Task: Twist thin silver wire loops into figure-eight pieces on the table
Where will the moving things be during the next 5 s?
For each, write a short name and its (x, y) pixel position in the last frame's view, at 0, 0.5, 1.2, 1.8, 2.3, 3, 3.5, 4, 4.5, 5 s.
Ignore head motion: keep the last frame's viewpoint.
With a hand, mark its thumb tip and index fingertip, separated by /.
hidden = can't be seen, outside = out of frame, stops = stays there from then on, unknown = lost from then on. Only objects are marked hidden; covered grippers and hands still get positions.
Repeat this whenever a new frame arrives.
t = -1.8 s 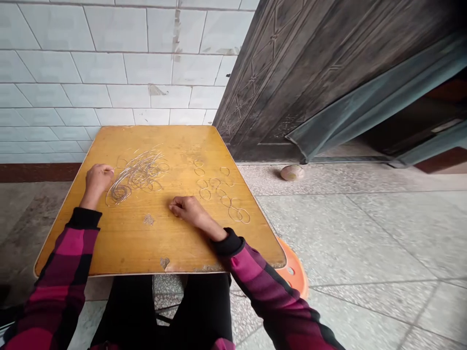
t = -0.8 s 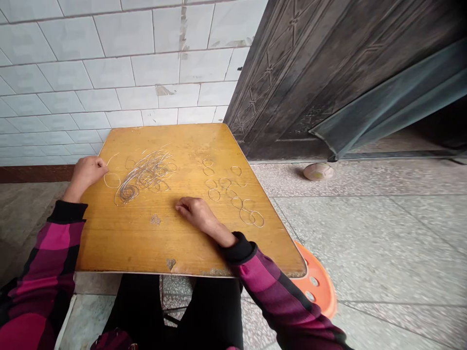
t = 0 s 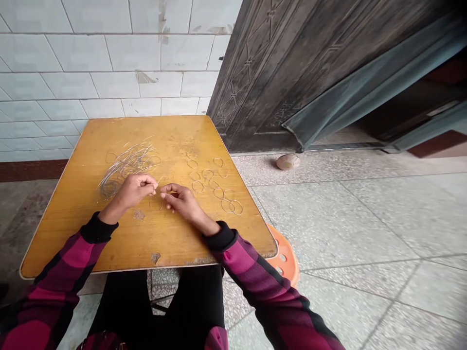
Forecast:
left hand: (153, 187)/(154, 191) (158, 195)/(157, 198) (157, 194)/(156, 197) (158, 194)/(157, 197) (154, 192)/(153, 196) (153, 193)/(151, 198) (158, 197)/(158, 204) (162, 203)/(162, 201) (160, 195)/(160, 194) (157, 193)/(155, 192)
right hand: (160, 195)/(162, 194) (166, 188)/(168, 194) (164, 193)/(161, 193) (163, 195)/(160, 196) (159, 199)/(159, 193) (158, 206)/(157, 192) (164, 193)/(161, 191) (164, 195)/(157, 188) (162, 204)/(151, 197) (162, 206)/(150, 202)

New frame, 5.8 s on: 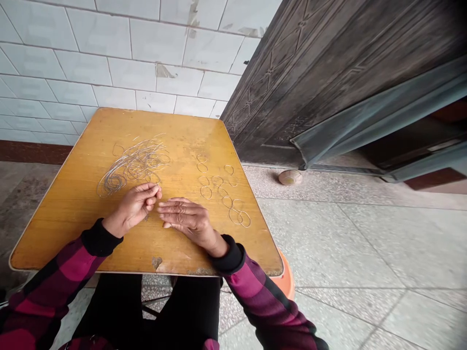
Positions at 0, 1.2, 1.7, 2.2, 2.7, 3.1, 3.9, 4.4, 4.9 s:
thin silver wire loop: (159, 202) (167, 202) (168, 201) (167, 202) (168, 206) (165, 205) (169, 202) (172, 201) (173, 203)
left hand: (160, 188)/(158, 192) (163, 198)/(163, 206) (164, 199)/(164, 209) (162, 204)/(163, 215) (166, 207)/(165, 215) (162, 198)/(159, 207) (163, 198)/(162, 205) (162, 198)/(160, 199) (162, 205)/(167, 190)
right hand: (163, 226)/(157, 219) (172, 206)/(164, 200) (176, 206)/(168, 194) (176, 209)/(169, 201) (176, 211)/(171, 208) (169, 206)/(167, 205) (174, 198)/(173, 207) (177, 194)/(176, 201) (177, 196)/(174, 200)

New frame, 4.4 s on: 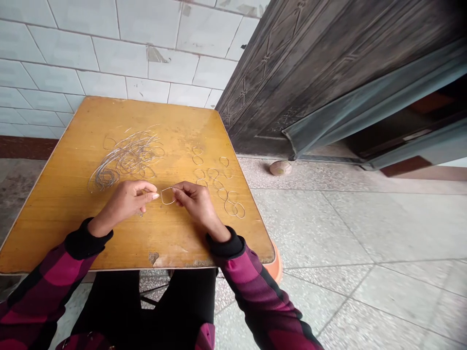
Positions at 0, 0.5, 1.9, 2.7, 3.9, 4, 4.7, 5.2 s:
thin silver wire loop: (168, 195) (168, 197) (165, 203) (167, 205) (163, 202) (164, 203) (165, 206) (163, 202)
left hand: (157, 193)/(155, 194) (157, 200)/(162, 185) (156, 201)/(161, 190) (160, 207)/(162, 206) (160, 200)/(157, 208) (162, 200)/(159, 209) (163, 207)/(161, 215) (161, 203)/(157, 213)
right hand: (173, 189)/(172, 195) (173, 190)/(170, 194) (168, 195)/(172, 204) (167, 197)/(165, 200) (164, 206)/(165, 190) (165, 206)/(166, 192) (166, 208)/(161, 195) (170, 205)/(161, 188)

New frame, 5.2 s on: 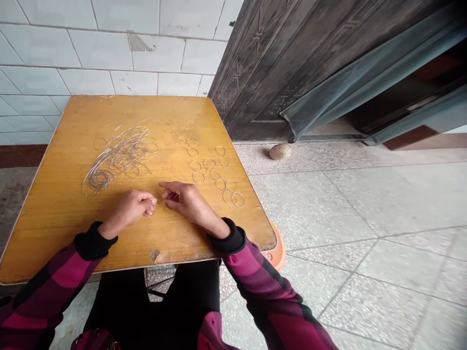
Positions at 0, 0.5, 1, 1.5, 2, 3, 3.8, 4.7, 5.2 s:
thin silver wire loop: (159, 199) (160, 198) (149, 192) (147, 191) (154, 188) (157, 193) (155, 192) (179, 170) (180, 162)
left hand: (157, 201)/(154, 211) (160, 201)/(158, 211) (151, 183)/(151, 187) (151, 181)/(150, 186) (148, 183)/(149, 182) (159, 199)/(158, 206) (153, 188)/(155, 193) (155, 190)/(155, 188) (156, 191)/(155, 190)
right hand: (166, 201)/(156, 186) (160, 194)/(154, 189) (148, 198)/(151, 203) (142, 198)/(145, 207) (151, 192)/(155, 200) (157, 190)/(155, 190) (156, 194)/(157, 197) (178, 164)/(181, 173) (182, 157)/(183, 161)

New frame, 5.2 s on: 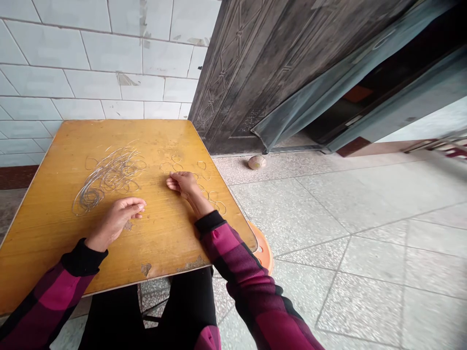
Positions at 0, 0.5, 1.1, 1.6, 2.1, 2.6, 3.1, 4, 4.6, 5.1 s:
thin silver wire loop: (91, 164) (91, 164) (91, 164) (91, 164) (90, 161) (89, 158) (141, 191) (150, 198) (148, 205) (145, 206)
left hand: (146, 205)/(146, 205) (145, 205)/(145, 205) (140, 202)/(142, 202) (71, 179)/(70, 180) (87, 166)/(88, 166) (83, 166)/(84, 168) (135, 204)/(141, 210) (144, 203)/(143, 203) (143, 201)/(144, 205) (141, 204)/(142, 210)
right hand: (169, 173)/(170, 177) (174, 177)/(175, 169) (156, 198)/(156, 185) (158, 196)/(154, 193) (157, 201)/(153, 200) (154, 203)/(152, 200) (156, 193)/(153, 186) (155, 197)/(150, 191) (155, 203)/(145, 200) (151, 207)/(143, 205)

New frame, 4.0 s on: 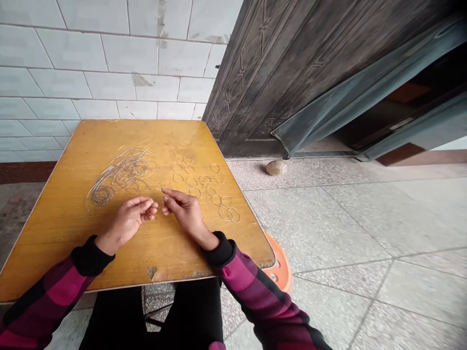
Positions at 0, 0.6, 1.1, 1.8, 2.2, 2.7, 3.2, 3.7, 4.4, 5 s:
thin silver wire loop: (158, 198) (156, 205) (153, 206) (153, 201) (155, 209) (152, 217) (143, 220) (151, 216) (152, 210) (152, 211)
left hand: (153, 203)/(152, 203) (152, 201)/(153, 206) (150, 204)/(150, 210) (149, 203)/(150, 202) (155, 208)/(155, 211) (151, 205)/(146, 205) (143, 203)/(140, 199) (149, 205)/(149, 209) (149, 211)/(151, 218) (148, 214)/(151, 222)
right hand: (164, 198)/(159, 191) (164, 204)/(154, 200) (159, 208)/(152, 205) (162, 201)/(157, 198) (158, 210)/(150, 202) (153, 219)/(143, 213) (148, 238)/(141, 233) (161, 222)/(156, 226) (159, 212)/(153, 203) (164, 219)/(154, 207)

